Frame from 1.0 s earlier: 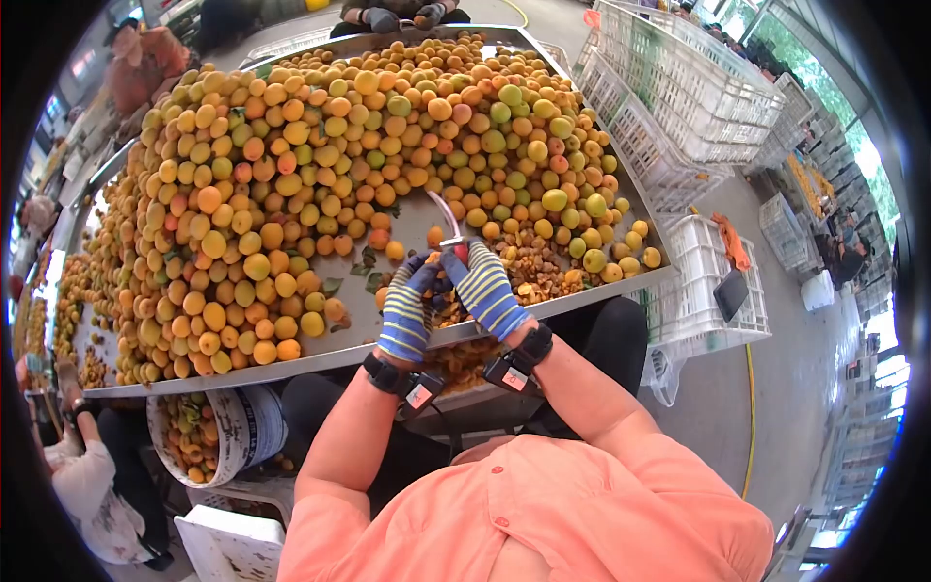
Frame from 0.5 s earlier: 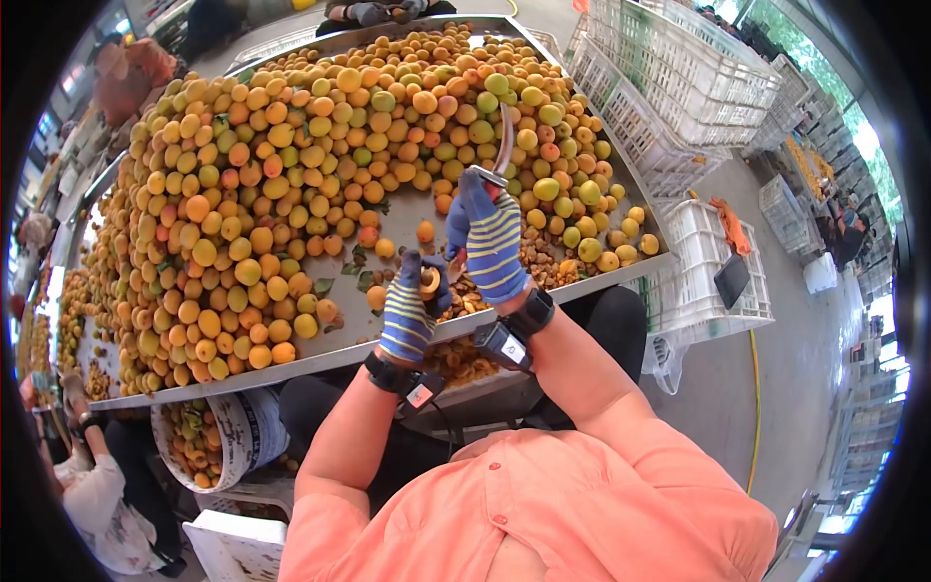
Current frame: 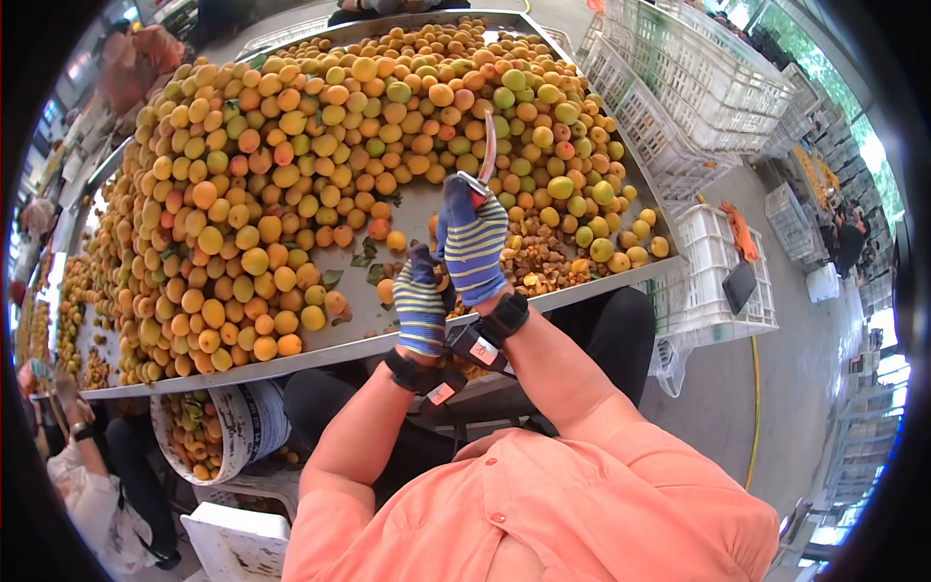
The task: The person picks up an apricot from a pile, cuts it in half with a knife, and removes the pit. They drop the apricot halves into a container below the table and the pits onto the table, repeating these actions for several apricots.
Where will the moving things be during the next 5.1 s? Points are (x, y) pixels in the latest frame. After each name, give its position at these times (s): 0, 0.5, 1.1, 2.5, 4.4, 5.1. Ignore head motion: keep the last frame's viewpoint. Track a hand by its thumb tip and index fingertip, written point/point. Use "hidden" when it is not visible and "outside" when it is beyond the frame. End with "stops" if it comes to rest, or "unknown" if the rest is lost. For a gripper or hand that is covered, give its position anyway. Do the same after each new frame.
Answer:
curved paring knife: (487, 159) (493, 200) (550, 174) (486, 246) (413, 251) (422, 265)
orange apricot: (432, 268) (421, 263) (441, 293) hidden hidden hidden
orange apricot: (387, 291) (387, 291) (387, 291) (405, 278) hidden (407, 267)
left hand: (410, 243)/(438, 259) (397, 241)/(423, 247) (456, 292)/(454, 278) (403, 275)/(407, 270) (398, 266)/(411, 264) (388, 257)/(421, 254)
right hand: (451, 181)/(442, 191) (477, 188)/(475, 214) (530, 192)/(524, 207) (495, 281)/(498, 277) (431, 265)/(428, 294) (434, 293)/(434, 282)

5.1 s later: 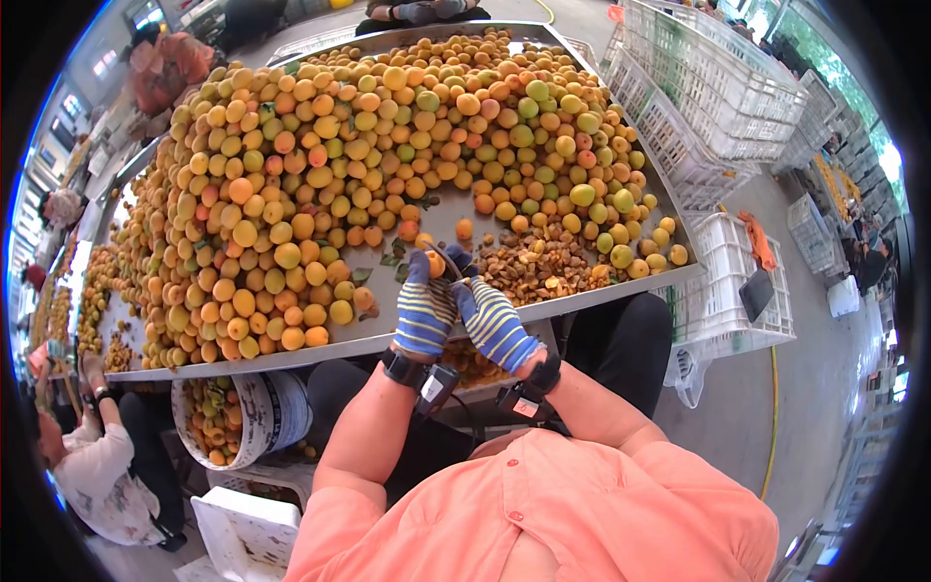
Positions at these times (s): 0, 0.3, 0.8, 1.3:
curved paring knife: (448, 262) (448, 267) (464, 271) (468, 263)
orange apricot: (433, 263) (433, 265) (448, 267) (463, 269)
left hand: (416, 254)/(448, 252) (413, 253)/(444, 255) (444, 259)/(454, 254) (449, 256)/(473, 262)
right hand: (458, 288)/(458, 279) (457, 293)/(460, 279) (463, 294)/(476, 296) (478, 290)/(488, 286)

